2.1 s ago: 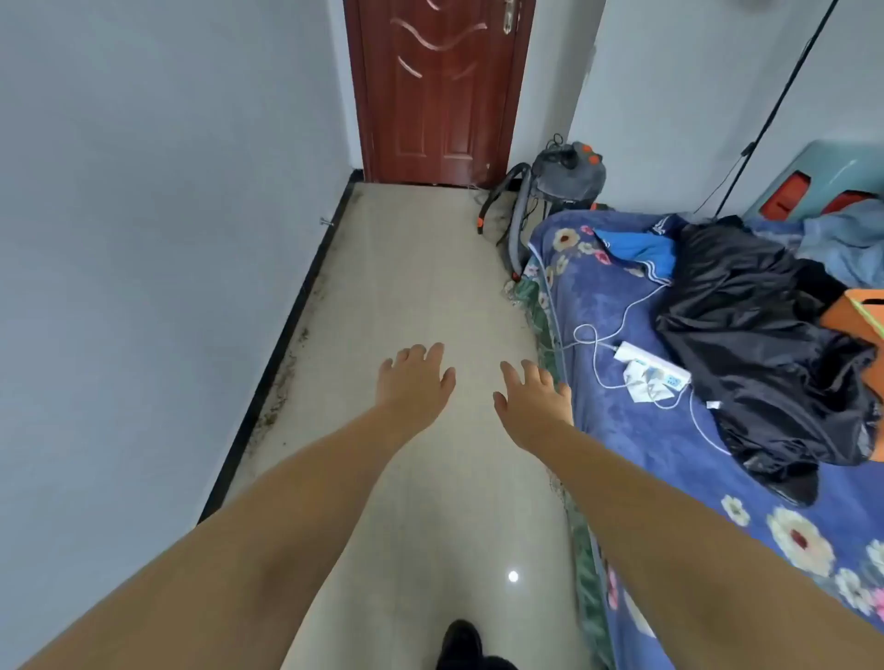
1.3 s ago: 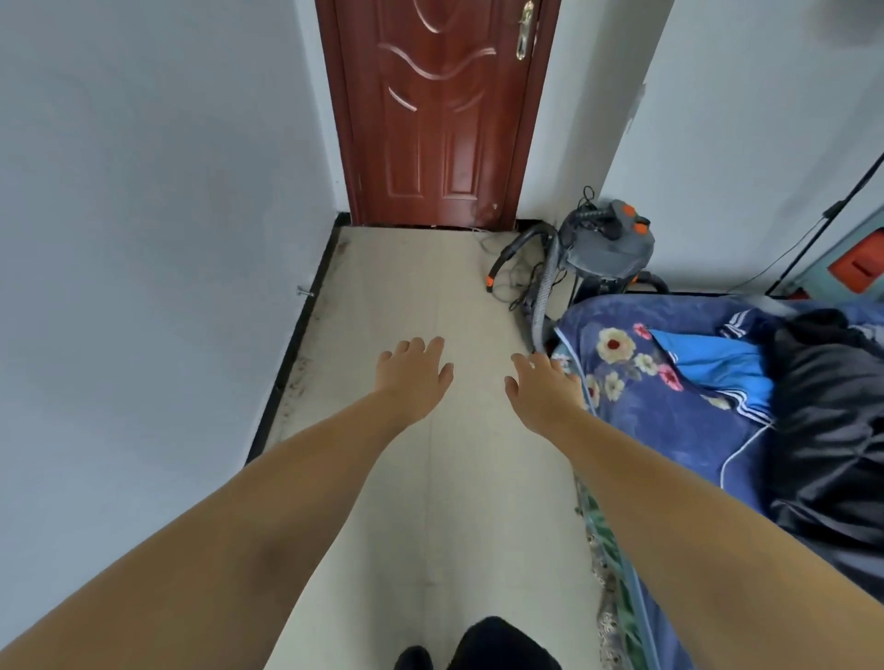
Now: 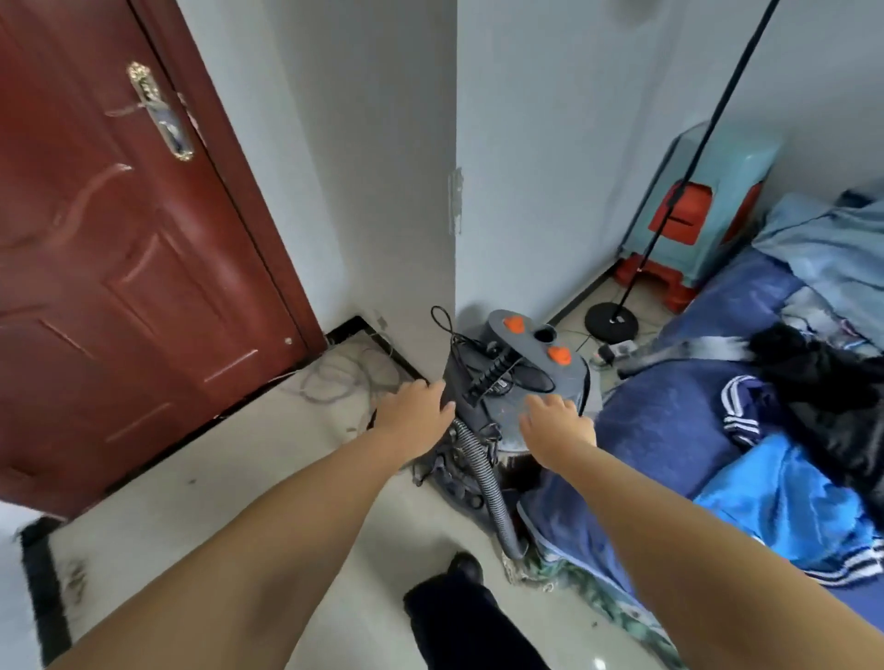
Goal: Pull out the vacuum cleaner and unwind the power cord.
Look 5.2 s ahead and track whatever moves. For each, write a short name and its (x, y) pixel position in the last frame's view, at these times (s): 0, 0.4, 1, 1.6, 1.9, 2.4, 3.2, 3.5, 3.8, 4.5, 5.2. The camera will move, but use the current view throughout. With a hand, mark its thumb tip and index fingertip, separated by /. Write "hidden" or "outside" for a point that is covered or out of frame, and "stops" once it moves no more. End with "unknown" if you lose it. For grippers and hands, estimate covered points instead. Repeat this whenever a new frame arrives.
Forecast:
gray canister vacuum cleaner: (517, 383) (517, 383) (515, 372) (484, 396) (451, 424) (404, 504) outside outside outside outside outside
left hand: (450, 398)/(438, 383) (474, 348)/(469, 342) (470, 365)/(477, 351) (435, 395)/(441, 380) (400, 436)/(403, 415) (356, 558)/(350, 527) outside outside outside outside unknown
right hand: (525, 410)/(530, 405) (514, 365)/(524, 369) (513, 363)/(516, 375) (480, 391)/(477, 405) (446, 421)/(446, 437) (402, 509)/(410, 524) outside outside outside outside outside

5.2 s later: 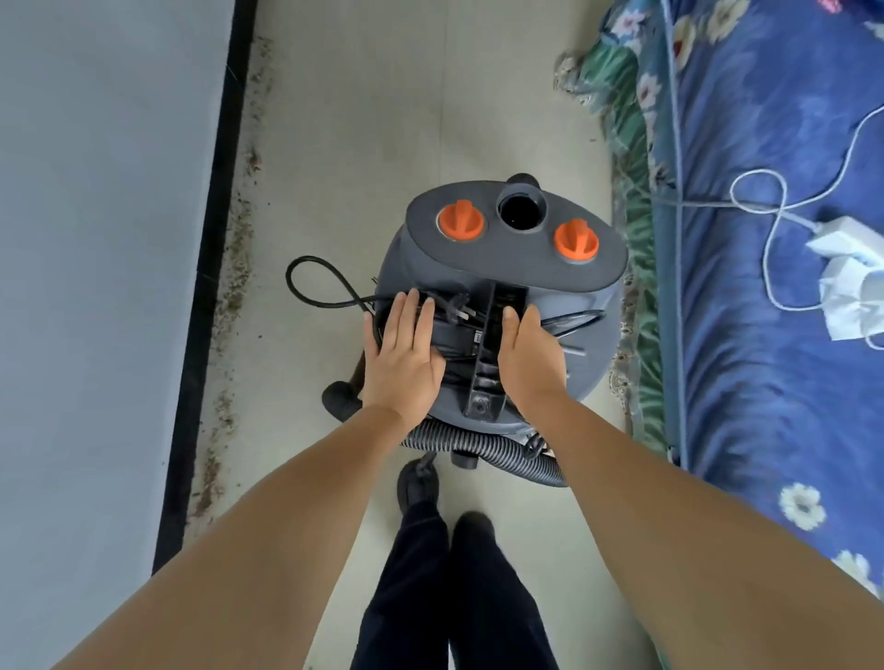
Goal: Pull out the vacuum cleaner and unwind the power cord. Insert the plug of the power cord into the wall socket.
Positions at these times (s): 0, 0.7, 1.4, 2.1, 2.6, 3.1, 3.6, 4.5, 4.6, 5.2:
gray canister vacuum cleaner: (497, 307) (475, 449) stops
black power cord with plug: (453, 315) (453, 315) (502, 480) (482, 494) (622, 529) (689, 643) outside outside outside outside
left hand: (429, 352)/(422, 305) (390, 505)/(375, 453) (438, 527)/(442, 517) (474, 540)/(432, 504) (482, 552)/(442, 490) outside outside unknown
right hand: (507, 310)/(516, 331) (482, 481)/(486, 491) (511, 550)/(539, 515) (480, 569)/(508, 537) (639, 588)/(652, 589) outside outside unknown

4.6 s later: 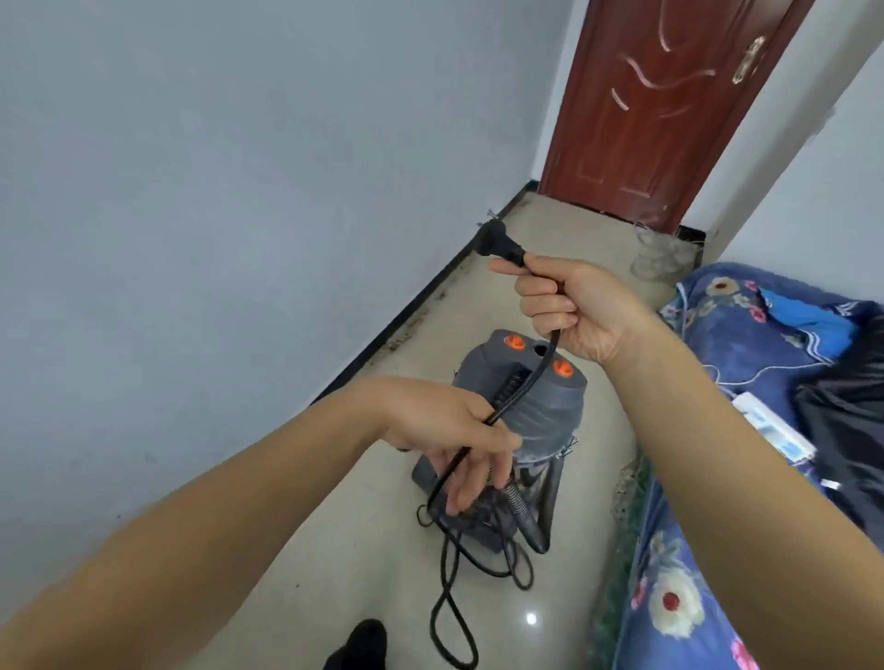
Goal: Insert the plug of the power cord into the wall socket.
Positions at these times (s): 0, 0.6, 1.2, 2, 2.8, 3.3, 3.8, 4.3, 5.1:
black power cord with plug: (490, 417) (354, 591) (193, 560) (224, 587) (189, 566) (188, 561) (181, 550) (187, 570) (299, 498)
left hand: (522, 441)/(497, 484) (362, 601)/(377, 660) (182, 570)/(192, 584) (221, 601)/(225, 601) (113, 553)/(73, 534) (101, 560)/(73, 530) (107, 549)/(77, 528) (79, 567)/(77, 533) (56, 494)/(52, 480)
right hand: (520, 261)/(490, 269) (281, 413)/(266, 451) (40, 473)/(30, 486) (156, 537)/(151, 553) (127, 525)/(124, 538) (127, 526)/(124, 539) (121, 519)/(118, 532) (115, 521)/(113, 540) (117, 466)/(115, 451)

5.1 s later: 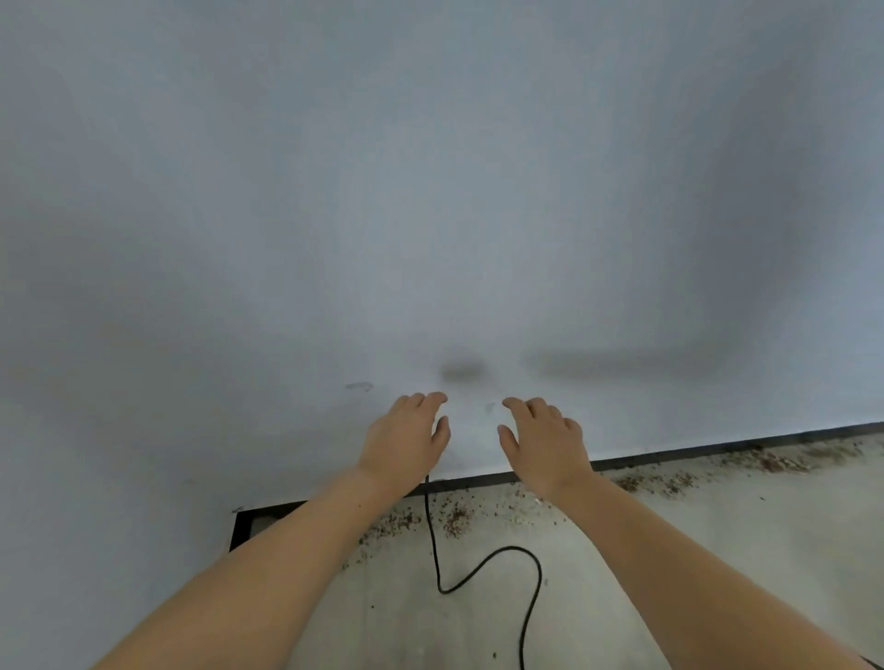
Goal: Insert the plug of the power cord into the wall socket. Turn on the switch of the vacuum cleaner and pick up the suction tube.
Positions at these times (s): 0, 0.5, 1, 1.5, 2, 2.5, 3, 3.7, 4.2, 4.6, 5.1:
left hand: (444, 409)/(446, 385) (691, 500)/(679, 455) outside outside outside outside outside unknown
right hand: (504, 421)/(505, 396) (834, 563)/(808, 490) unknown

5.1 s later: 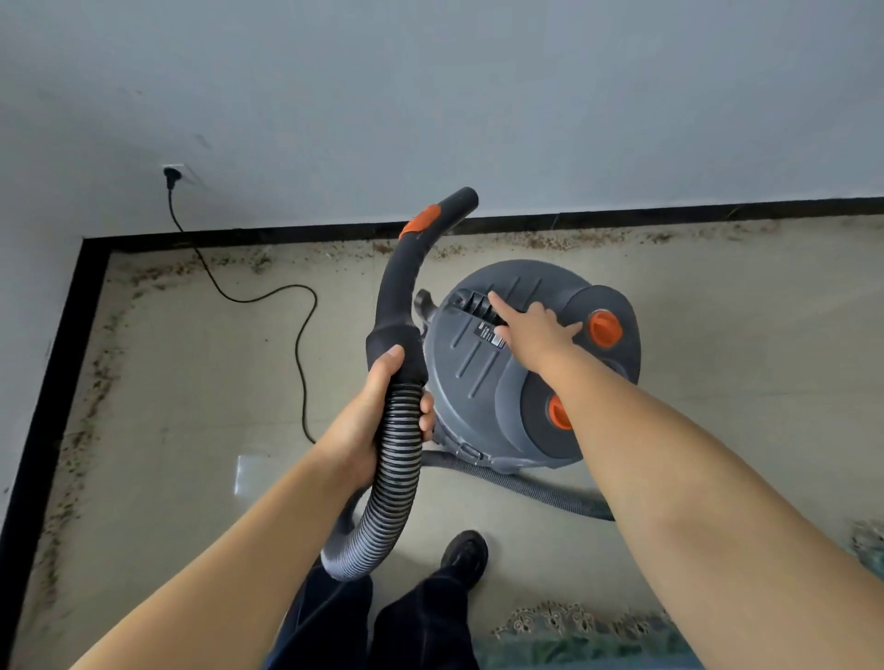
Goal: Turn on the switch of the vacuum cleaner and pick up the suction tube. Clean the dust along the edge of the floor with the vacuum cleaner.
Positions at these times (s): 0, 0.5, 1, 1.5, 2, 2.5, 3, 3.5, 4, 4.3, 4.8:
gray canister vacuum cleaner: (525, 362) (532, 356) (530, 341) (530, 341) (530, 341) (530, 341) (530, 341) hidden hidden hidden hidden
ribbed suction hose with orange-collared nozzle: (398, 376) (361, 362) (436, 388) (423, 382) (216, 367) outside outside (16, 520) (93, 516) (132, 531) (147, 544)
left hand: (412, 348)/(427, 398) (370, 327)/(390, 374) (453, 365)/(461, 426) (446, 362)/(449, 418) (277, 403)/(234, 356) outside outside (64, 497)/(65, 499) (123, 497)/(125, 498) (153, 514)/(154, 516) (161, 528)/(166, 528)
right hand: (504, 326)/(492, 292) (550, 331)/(540, 306) (559, 398)/(571, 390) (552, 362)/(562, 377) (148, 248)/(181, 241) outside outside outside (41, 537)/(44, 531) (89, 554)/(88, 546) (111, 569)/(108, 564)

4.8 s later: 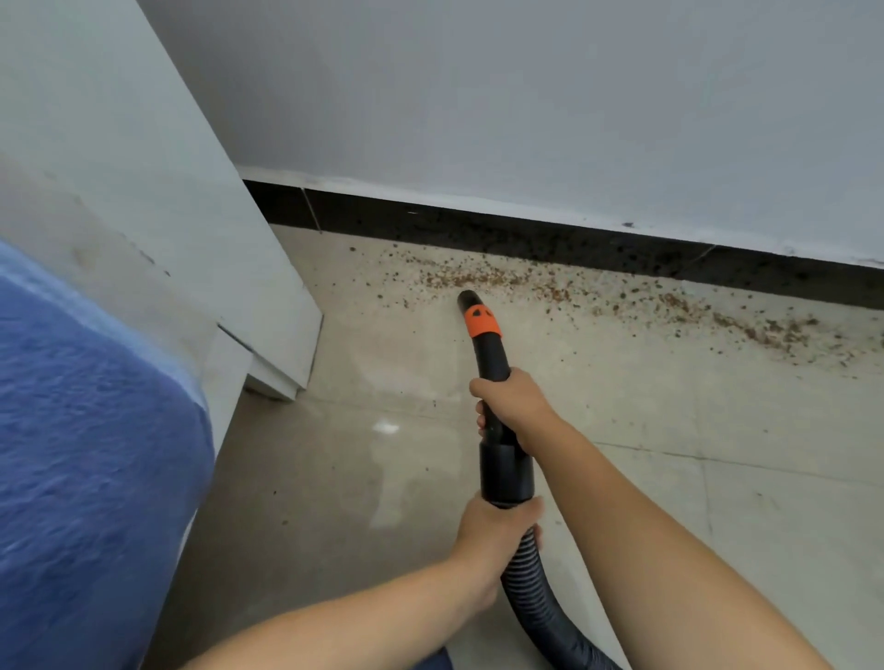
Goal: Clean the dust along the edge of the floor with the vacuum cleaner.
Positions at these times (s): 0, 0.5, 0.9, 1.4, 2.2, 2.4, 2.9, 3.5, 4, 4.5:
ribbed suction hose with orange-collared nozzle: (507, 470) (473, 447) (499, 474) (447, 424) (480, 383) (465, 370) (424, 372) (448, 384) (423, 365) (485, 426)
left hand: (539, 505)/(532, 509) (513, 473)/(511, 483) (545, 507)/(539, 515) (483, 447)/(475, 446) (517, 409)/(506, 414) (501, 394)/(493, 400) (469, 381)/(465, 387) (485, 406)/(479, 413) (466, 383)/(460, 390) (521, 459)/(512, 464)
right hand: (471, 394)/(480, 387) (418, 386)/(431, 379) (447, 410)/(455, 401) (404, 360)/(415, 356) (445, 324)/(456, 320) (425, 317)/(434, 313) (368, 331)/(374, 323) (407, 329)/(416, 323) (379, 317)/(390, 311) (451, 361)/(460, 357)

